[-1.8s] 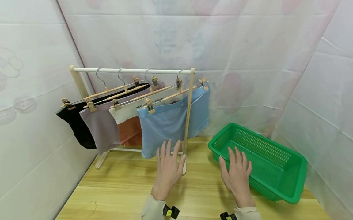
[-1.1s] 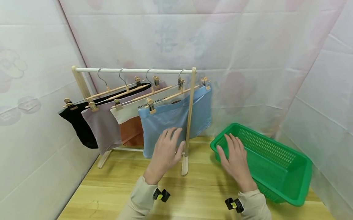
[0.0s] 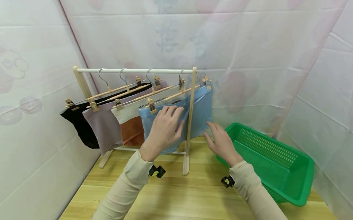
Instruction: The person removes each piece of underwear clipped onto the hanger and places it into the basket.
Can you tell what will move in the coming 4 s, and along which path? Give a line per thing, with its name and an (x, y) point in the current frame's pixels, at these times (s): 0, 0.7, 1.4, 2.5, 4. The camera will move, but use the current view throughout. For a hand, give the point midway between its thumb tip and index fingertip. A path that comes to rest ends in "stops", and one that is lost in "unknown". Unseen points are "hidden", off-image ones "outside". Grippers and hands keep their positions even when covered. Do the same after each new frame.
light blue underwear: (184, 121) (184, 121) (184, 121) (181, 122) (175, 114)
wooden clip hanger: (179, 94) (179, 94) (181, 92) (178, 92) (168, 86)
left hand: (185, 115) (185, 106) (185, 97) (184, 94) (171, 88)
right hand: (208, 129) (193, 126) stops

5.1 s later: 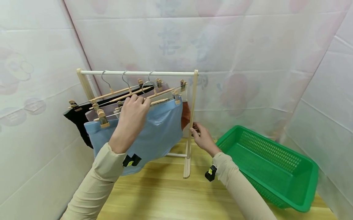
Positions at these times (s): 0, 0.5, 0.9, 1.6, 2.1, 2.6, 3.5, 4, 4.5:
light blue underwear: (146, 134) (140, 146) (147, 151) (176, 157) (187, 162) (190, 161) (190, 163) (188, 165) (182, 170)
wooden clip hanger: (142, 106) (137, 116) (148, 121) (177, 130) (189, 136) (191, 136) (191, 139) stops
left hand: (147, 104) (140, 116) (151, 122) (181, 132) (193, 137) (195, 138) (195, 140) stops
right hand: (192, 127) (195, 126) (203, 123) (219, 127) (229, 137) (230, 142) (229, 145) (229, 143) (229, 139)

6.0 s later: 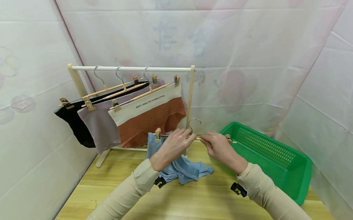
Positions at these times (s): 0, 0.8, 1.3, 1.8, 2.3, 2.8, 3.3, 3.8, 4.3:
wooden clip hanger: (192, 137) (199, 135) (201, 137) (200, 137) (201, 137) (197, 137) (191, 138) (187, 138) (183, 137)
left hand: (194, 138) (172, 127) (173, 133) (171, 133) (173, 132) (184, 136) (191, 141) (188, 140) (185, 139)
right hand: (203, 141) (210, 138) (212, 140) (211, 141) (212, 140) (208, 141) (201, 142) (197, 139) (188, 157)

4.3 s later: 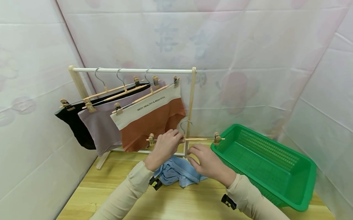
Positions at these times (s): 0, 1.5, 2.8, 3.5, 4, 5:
light blue underwear: (179, 172) (174, 169) (254, 150) (271, 165) (271, 172) (274, 176)
right hand: (189, 159) (182, 164) (273, 141) (286, 158) (287, 167) (279, 146)

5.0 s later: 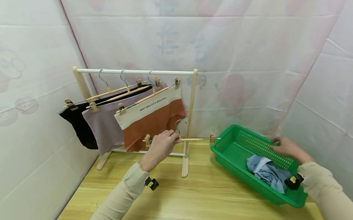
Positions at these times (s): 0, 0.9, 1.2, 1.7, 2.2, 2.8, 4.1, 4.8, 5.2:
wooden clip hanger: (180, 139) (169, 132) (163, 131) (152, 128) (153, 116) (161, 100) (180, 95) (184, 95) (184, 95)
left hand: (181, 142) (169, 134) (164, 134) (152, 131) (153, 118) (160, 102) (180, 95) (173, 93) (160, 93)
right hand: (275, 146) (213, 130) (198, 131) (188, 126) stops

